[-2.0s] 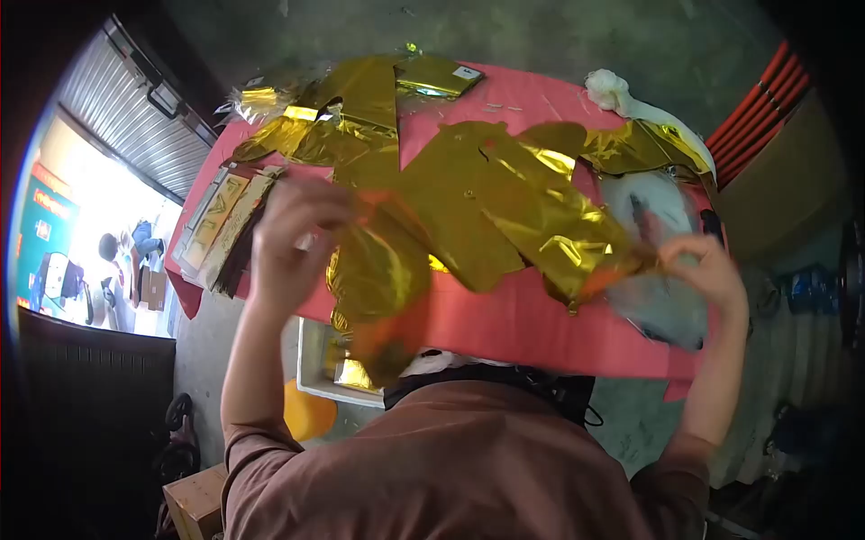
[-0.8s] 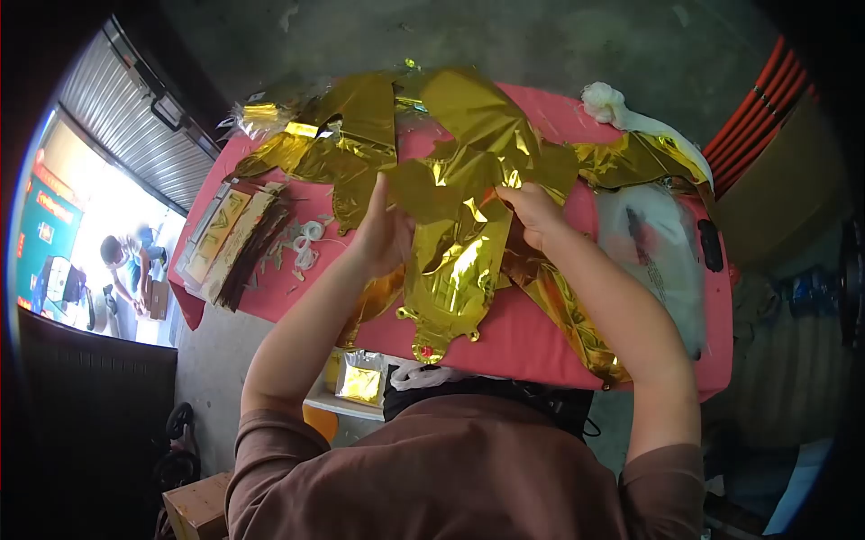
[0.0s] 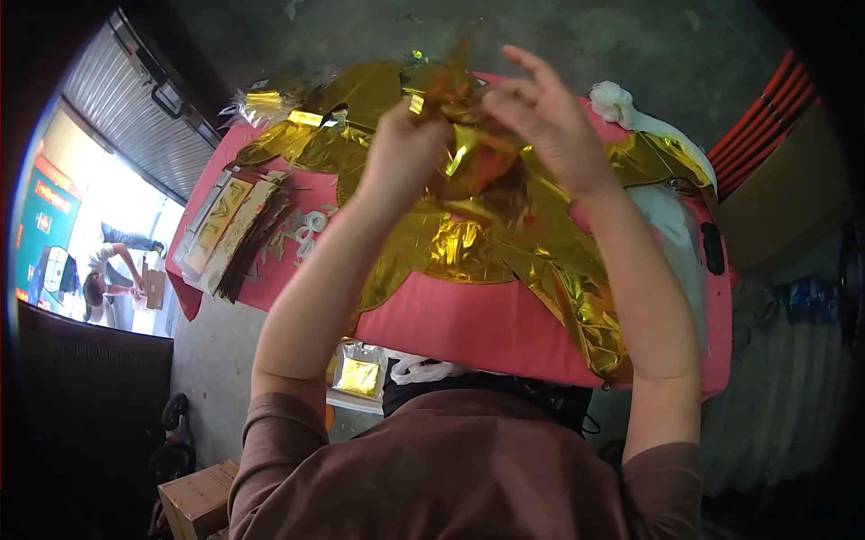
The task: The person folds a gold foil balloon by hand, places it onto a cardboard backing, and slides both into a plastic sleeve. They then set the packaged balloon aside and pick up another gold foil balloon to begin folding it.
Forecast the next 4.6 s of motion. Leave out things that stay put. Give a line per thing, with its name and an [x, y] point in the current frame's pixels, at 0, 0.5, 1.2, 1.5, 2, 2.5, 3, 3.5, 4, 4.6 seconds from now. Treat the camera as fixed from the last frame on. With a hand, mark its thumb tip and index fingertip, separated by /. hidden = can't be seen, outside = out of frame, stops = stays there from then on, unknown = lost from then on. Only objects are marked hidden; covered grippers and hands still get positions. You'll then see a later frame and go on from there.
gold foil balloon: [459, 202] [466, 212] [460, 217] [462, 220] [454, 231] [453, 238] [445, 240] [446, 232] [467, 234] [486, 232]
left hand: [448, 128]/[450, 104] [429, 191]/[447, 187] [422, 225]/[440, 176] [408, 249]/[419, 236] [397, 304]/[423, 276] [408, 263]/[419, 223] [402, 263]/[416, 224] [421, 227]/[427, 205] [448, 189]/[454, 173] [448, 190]/[453, 174]
right hand: [490, 104]/[489, 65] [479, 182]/[485, 152] [494, 191]/[485, 170] [492, 182]/[483, 166] [469, 201]/[468, 164] [454, 248]/[452, 198] unknown

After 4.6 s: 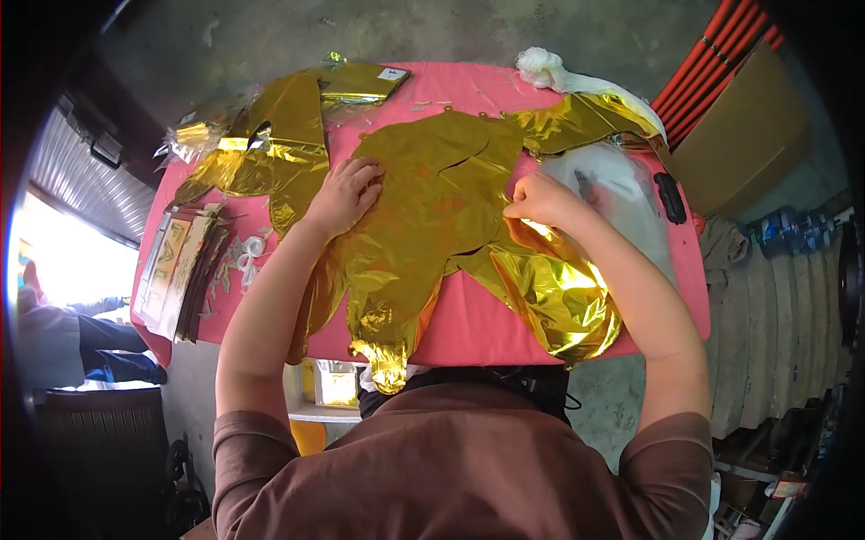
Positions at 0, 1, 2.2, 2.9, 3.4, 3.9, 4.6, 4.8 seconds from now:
gold foil balloon: [422, 223] [396, 224] [400, 235] [388, 248] [394, 237] [388, 239] [367, 252] [367, 250]
left hand: [376, 188]/[379, 170] [377, 189]/[379, 170] [363, 194]/[373, 171] [360, 192]/[372, 168] [359, 191]/[367, 175] [370, 180]/[371, 159] [369, 367]/[374, 349] [367, 366]/[373, 351]
right hand: [508, 214]/[527, 212] [594, 28]/[573, 22] [436, 191]/[458, 186] [379, 266]/[378, 211] unknown

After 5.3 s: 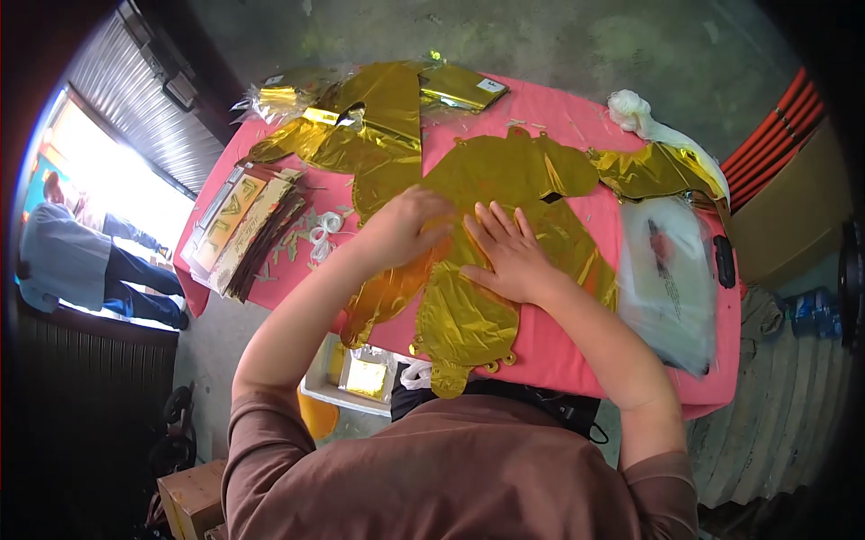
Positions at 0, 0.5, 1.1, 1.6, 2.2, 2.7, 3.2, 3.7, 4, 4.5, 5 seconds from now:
gold foil balloon: [470, 243] [477, 243] [488, 248] [497, 247] [495, 243] [485, 243] [474, 252] [474, 250] [466, 242] [471, 249] [467, 253]
left hand: [445, 230]/[451, 214] [468, 193]/[468, 169] [514, 188]/[516, 177] [519, 195]/[529, 173] [519, 197]/[530, 175] [513, 197]/[525, 176] [492, 182]/[499, 177] [496, 186]/[500, 178] [448, 120]/[455, 114] [525, 181]/[535, 159] [486, 183]/[479, 155]

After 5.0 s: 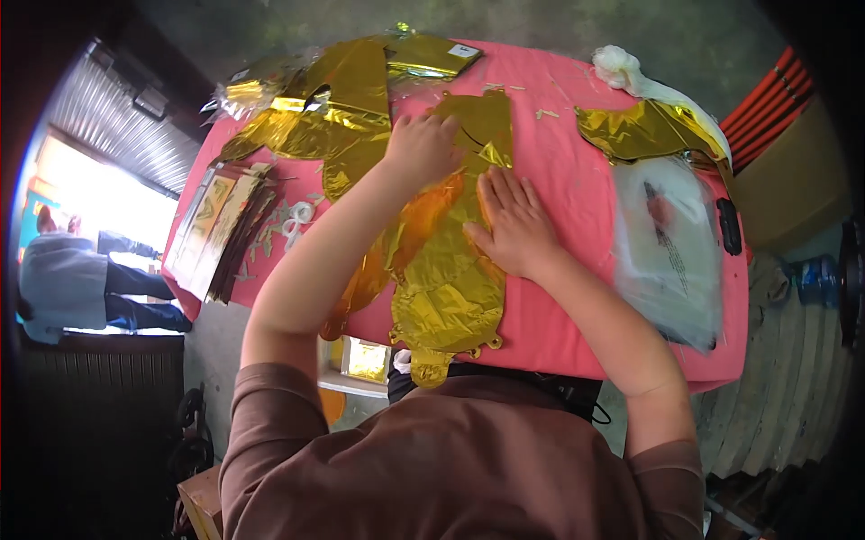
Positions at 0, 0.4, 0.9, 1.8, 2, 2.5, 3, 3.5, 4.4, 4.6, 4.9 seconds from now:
left hand: [461, 153]/[451, 124] [340, 265]/[320, 256] [398, 289]/[389, 248] [449, 259]/[447, 204] [458, 291]/[467, 230] [474, 310]/[487, 259] [424, 236]/[438, 200] [435, 217]/[438, 171] [394, 350]/[411, 298] [396, 335]/[416, 286] [392, 250]/[411, 238]

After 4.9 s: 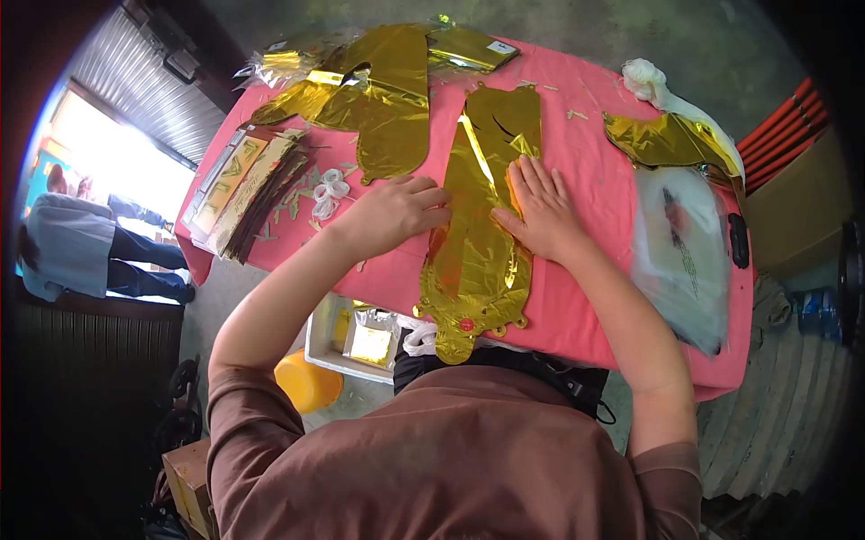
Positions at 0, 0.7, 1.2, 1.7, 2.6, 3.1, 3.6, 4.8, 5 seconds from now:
gold foil balloon: [484, 219] [486, 212] [487, 216] [507, 160] [496, 157] stops
left hand: [425, 222]/[445, 212] [447, 204]/[467, 190] [445, 207]/[462, 196] [460, 196]/[454, 197] [457, 176]/[450, 143] unknown
right hand: [496, 211]/[517, 163] [496, 212]/[518, 162] [546, 226]/[527, 191] [522, 191]/[519, 190] [527, 185]/[537, 155] [530, 179]/[533, 138] [517, 203]/[514, 168] [499, 189]/[501, 154] [497, 196]/[502, 154]

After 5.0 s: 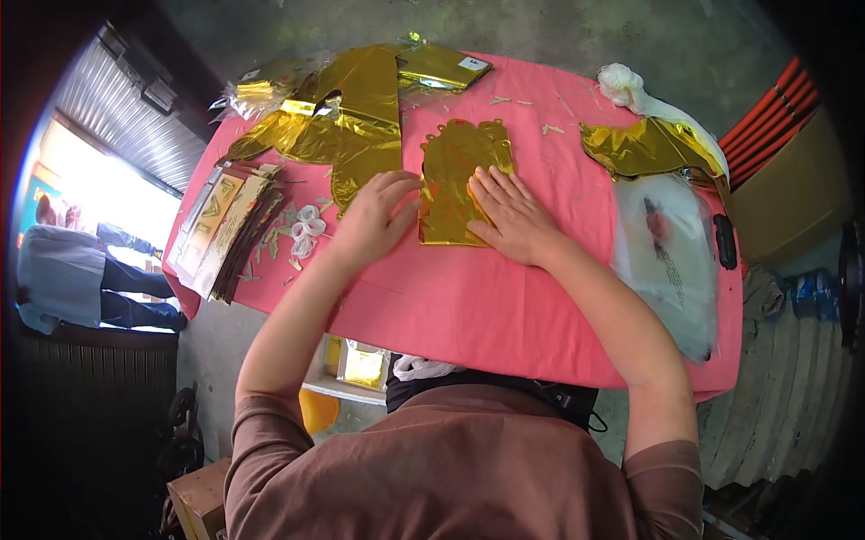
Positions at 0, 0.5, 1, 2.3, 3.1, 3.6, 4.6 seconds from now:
gold foil balloon: [465, 184] [465, 185] [467, 184] [474, 214] [472, 273] [475, 256] [478, 265]
left hand: [423, 213]/[424, 184] [422, 225]/[430, 200] [429, 209]/[432, 191] [439, 183]/[436, 182] [429, 234]/[436, 225] [431, 219]/[429, 213] [428, 232]/[426, 227]

